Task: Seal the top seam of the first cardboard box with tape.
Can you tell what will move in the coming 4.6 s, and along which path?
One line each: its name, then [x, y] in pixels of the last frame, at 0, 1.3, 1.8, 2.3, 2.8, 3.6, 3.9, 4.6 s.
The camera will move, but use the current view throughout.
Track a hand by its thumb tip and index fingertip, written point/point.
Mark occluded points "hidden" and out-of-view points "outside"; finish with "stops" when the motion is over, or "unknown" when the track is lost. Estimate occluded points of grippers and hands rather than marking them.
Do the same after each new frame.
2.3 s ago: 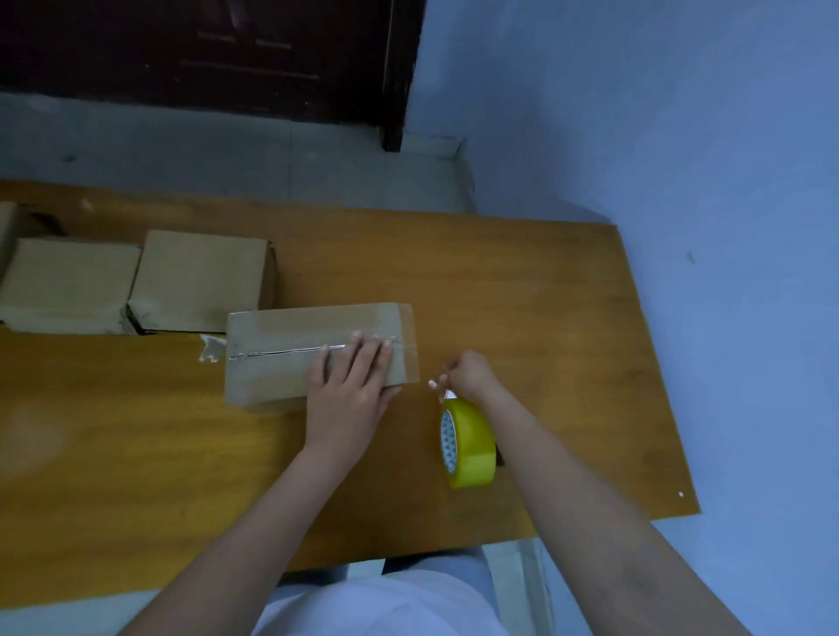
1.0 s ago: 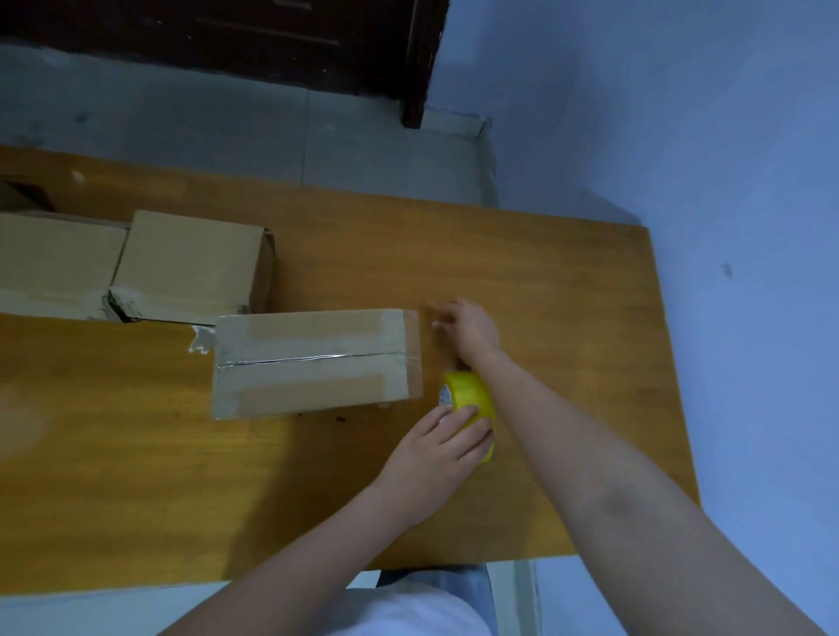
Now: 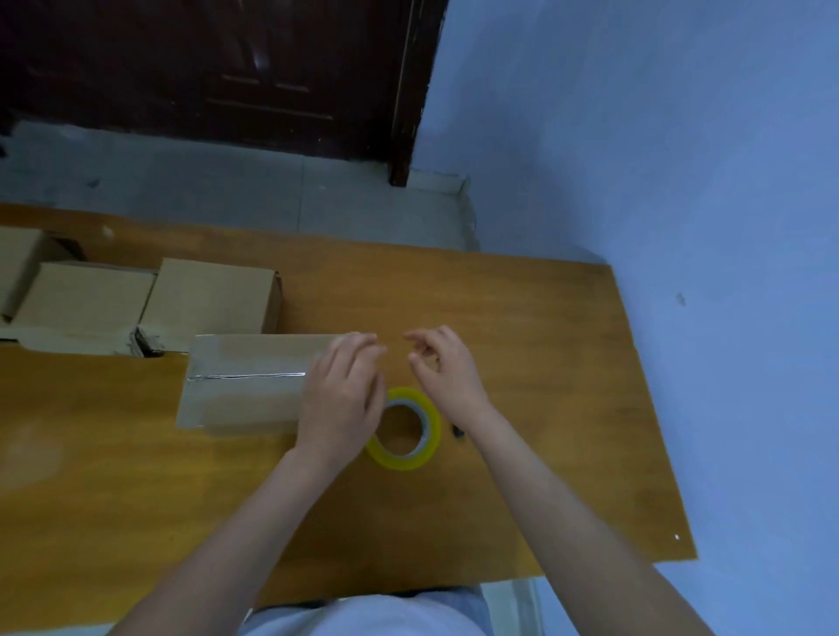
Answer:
left hand: [375, 368]/[376, 350] [321, 363]/[314, 349] [320, 362]/[314, 349] [318, 359]/[314, 348] [320, 361]/[315, 343] [318, 360]/[315, 346] [320, 361]/[315, 347] [175, 366]/[178, 356]
right hand: [410, 354]/[402, 338] [366, 339]/[363, 325] [366, 350]/[372, 364] [383, 402]/[365, 374] [378, 408]/[366, 391] [387, 416]/[376, 411] [371, 393]/[365, 394] [354, 370]/[355, 361]

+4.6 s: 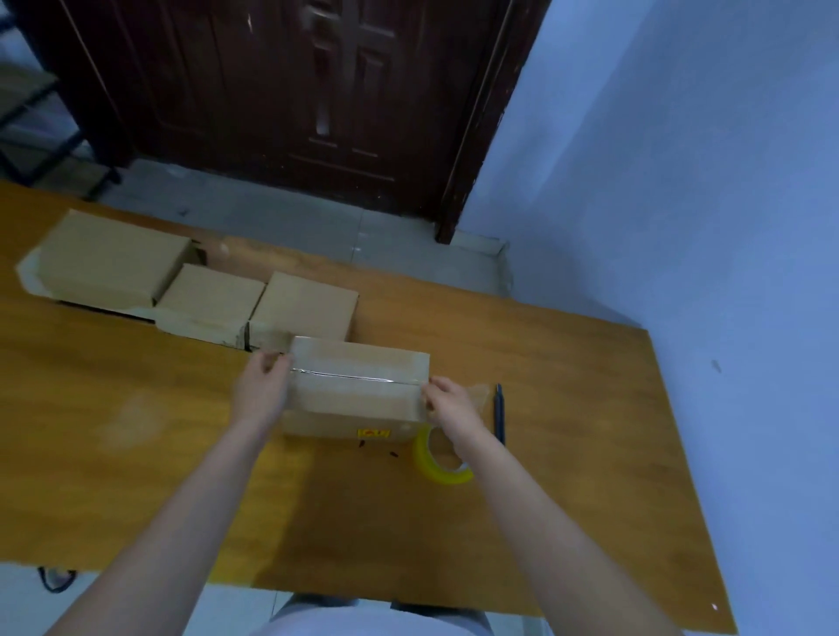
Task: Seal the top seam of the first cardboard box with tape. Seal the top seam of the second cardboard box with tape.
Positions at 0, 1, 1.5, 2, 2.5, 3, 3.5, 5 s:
long cardboard box with yellow sticker: [357, 387] [472, 296] [482, 297] stops
small cardboard box: [210, 306] [210, 306] [210, 306] [207, 303] [224, 309] [259, 328] [303, 366] [314, 362]
small square cardboard box: [303, 312] [303, 312] [303, 312] [310, 317] [320, 325] [349, 330] [397, 371] [413, 346]
left hand: [285, 354]/[284, 348] [448, 287]/[421, 275] [353, 263]/[337, 257] [269, 312]/[245, 300] [268, 310]/[253, 303] [269, 324]/[215, 300] [318, 371]/[266, 328] [301, 387]/[311, 323]
right hand: [425, 380]/[422, 376] [509, 308]/[505, 303] [460, 302]/[455, 284] [329, 336]/[344, 309] [339, 329]/[360, 317] [361, 330]/[400, 301] [404, 375]/[444, 339] [401, 370]/[412, 321]

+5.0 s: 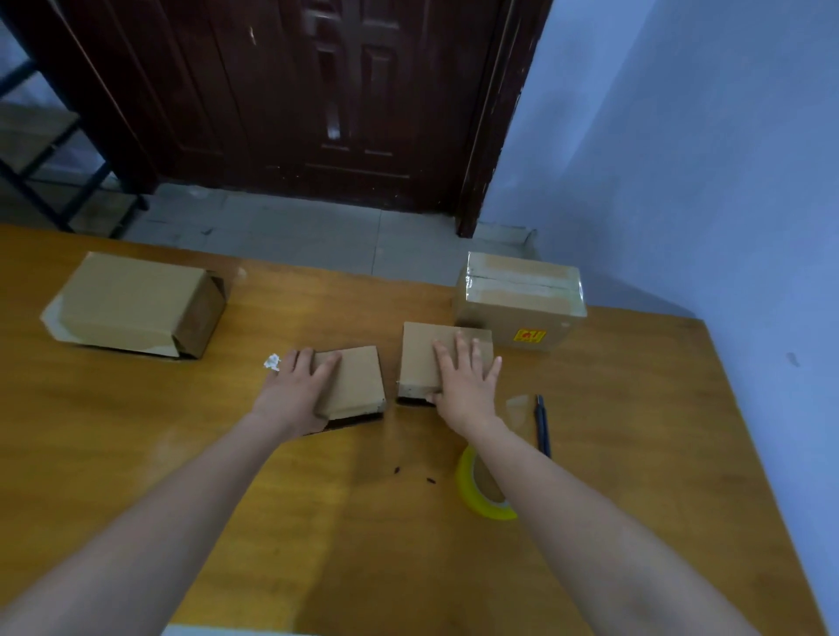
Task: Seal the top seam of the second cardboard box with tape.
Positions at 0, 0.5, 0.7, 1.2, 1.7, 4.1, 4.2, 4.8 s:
yellow roll of packing tape: [492, 481] [492, 481] [492, 481] [492, 481] [498, 478] [473, 470] [465, 466] [522, 490]
small cardboard box: [341, 387] [359, 435] [365, 459] [360, 468] [370, 472] stops
small square cardboard box: [443, 363] [428, 386] stops
left hand: [328, 416]/[334, 347] [329, 471]/[334, 412] [368, 514]/[345, 453] [373, 488]/[336, 475] [399, 454]/[376, 452] [384, 241]/[386, 234] [350, 244]/[352, 240] [345, 293]/[344, 294]
right hand: [433, 390]/[440, 337] [390, 435]/[402, 404] [399, 483]/[410, 451] [525, 427]/[533, 419] [524, 463]/[518, 439] [497, 420]/[424, 421] [511, 431]/[430, 435] [552, 475]/[479, 394]

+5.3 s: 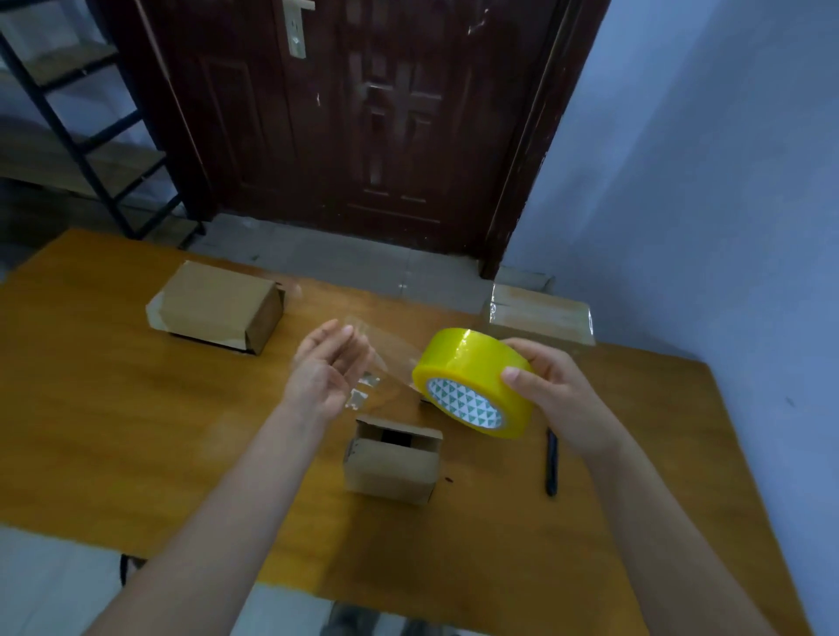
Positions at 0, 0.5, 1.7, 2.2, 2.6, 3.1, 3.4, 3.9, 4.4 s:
yellow roll of packing tape: [475, 383] [480, 420] [489, 463] [474, 462] [480, 465] [471, 470] [470, 474] stops
left hand: [354, 330]/[342, 323] [343, 377]/[325, 360] [344, 429]/[334, 414] [346, 428]/[332, 411] [341, 433]/[332, 413] [343, 432]/[334, 412] [339, 422]/[320, 401] [338, 429]/[318, 412] [348, 434]/[324, 422]
right hand: [498, 366]/[471, 355] [475, 402]/[471, 404] [472, 440]/[482, 444] [454, 440]/[463, 434] [464, 439]/[468, 438] [454, 449]/[461, 445] stops

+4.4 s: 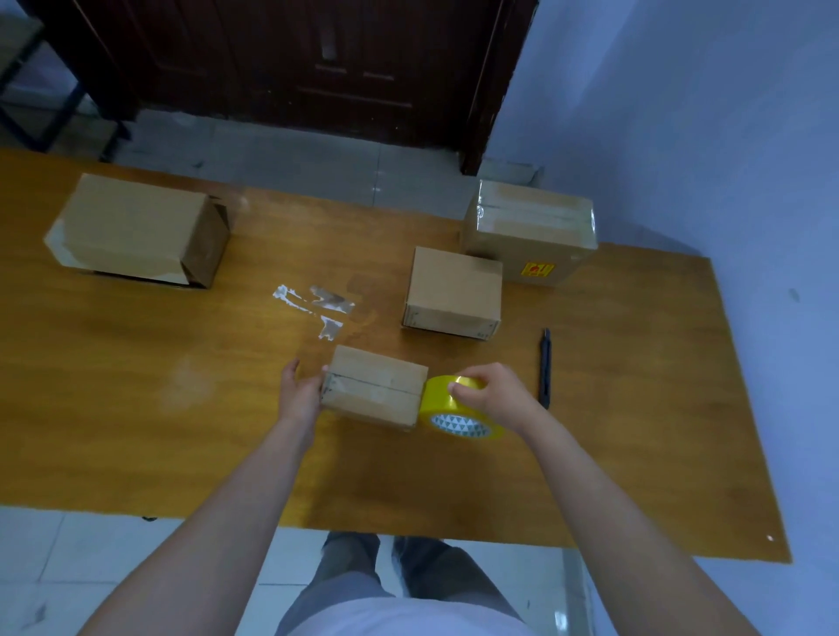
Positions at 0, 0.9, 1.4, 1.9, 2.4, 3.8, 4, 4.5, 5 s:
yellow roll of packing tape: [460, 407] [465, 433] [474, 437] [479, 437] [479, 437] [476, 440] [486, 445] [488, 451] [489, 454]
small cardboard box: [374, 387] [345, 361] [356, 367] [357, 368] [354, 368] [352, 370] [350, 364] stops
black utility knife: [544, 368] [544, 368] [544, 368] [549, 357] [449, 383] [451, 365] stops
left hand: [324, 370]/[297, 358] [382, 369]/[361, 342] [457, 402]/[386, 363] [461, 398]/[384, 375] [459, 401]/[379, 360] [419, 396]/[380, 353] [401, 381]/[379, 355] [411, 422]/[389, 378] [390, 415]/[388, 363]
right hand: [447, 380]/[449, 377] [437, 406]/[455, 405] [465, 388]/[456, 403] [549, 366]/[551, 359] [467, 388]/[443, 375] [417, 408]/[420, 416] [434, 406]/[433, 412] [450, 399]/[448, 407] [453, 400]/[450, 407]

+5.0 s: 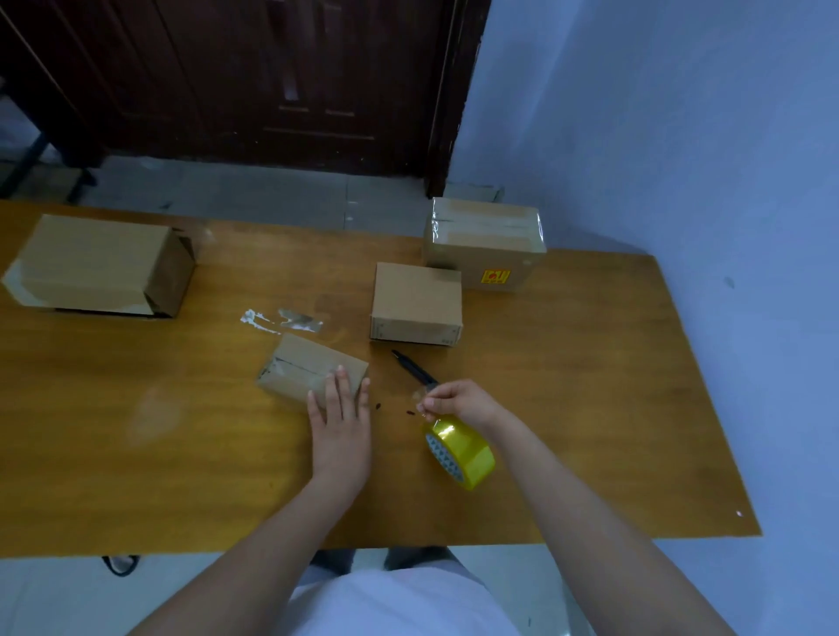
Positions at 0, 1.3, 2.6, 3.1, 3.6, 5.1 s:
yellow roll of packing tape: [459, 452] [462, 447] [424, 426] [390, 425] [388, 459] [388, 448]
small cardboard box: [312, 374] [313, 376] [336, 400] stops
left hand: [362, 426]/[356, 374] [348, 424]/[377, 356] [408, 316]/[402, 332] [361, 322]/[362, 336] [361, 333]/[361, 341] [365, 345]/[363, 355]
right hand: [420, 404]/[418, 411] [419, 399]/[420, 409] [426, 356]/[437, 336] [379, 404]/[388, 421] [375, 427]/[384, 450] [373, 425]/[376, 437]

